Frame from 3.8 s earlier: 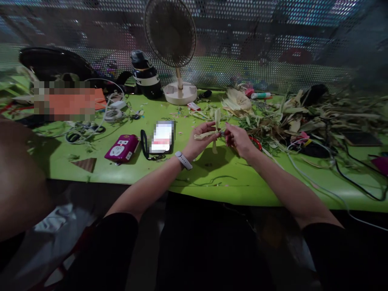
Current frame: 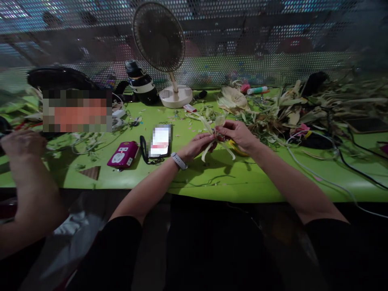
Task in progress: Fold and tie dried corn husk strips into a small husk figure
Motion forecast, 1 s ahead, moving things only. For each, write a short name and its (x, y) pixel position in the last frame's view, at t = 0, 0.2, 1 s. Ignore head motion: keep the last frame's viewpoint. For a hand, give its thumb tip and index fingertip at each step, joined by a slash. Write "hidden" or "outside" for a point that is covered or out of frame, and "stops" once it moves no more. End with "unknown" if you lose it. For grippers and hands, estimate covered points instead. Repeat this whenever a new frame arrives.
pale corn husk strip bundle: (214, 136) (214, 135) (210, 126)
left hand: (217, 137)/(219, 143) (218, 139)/(219, 143) (210, 127)/(211, 127)

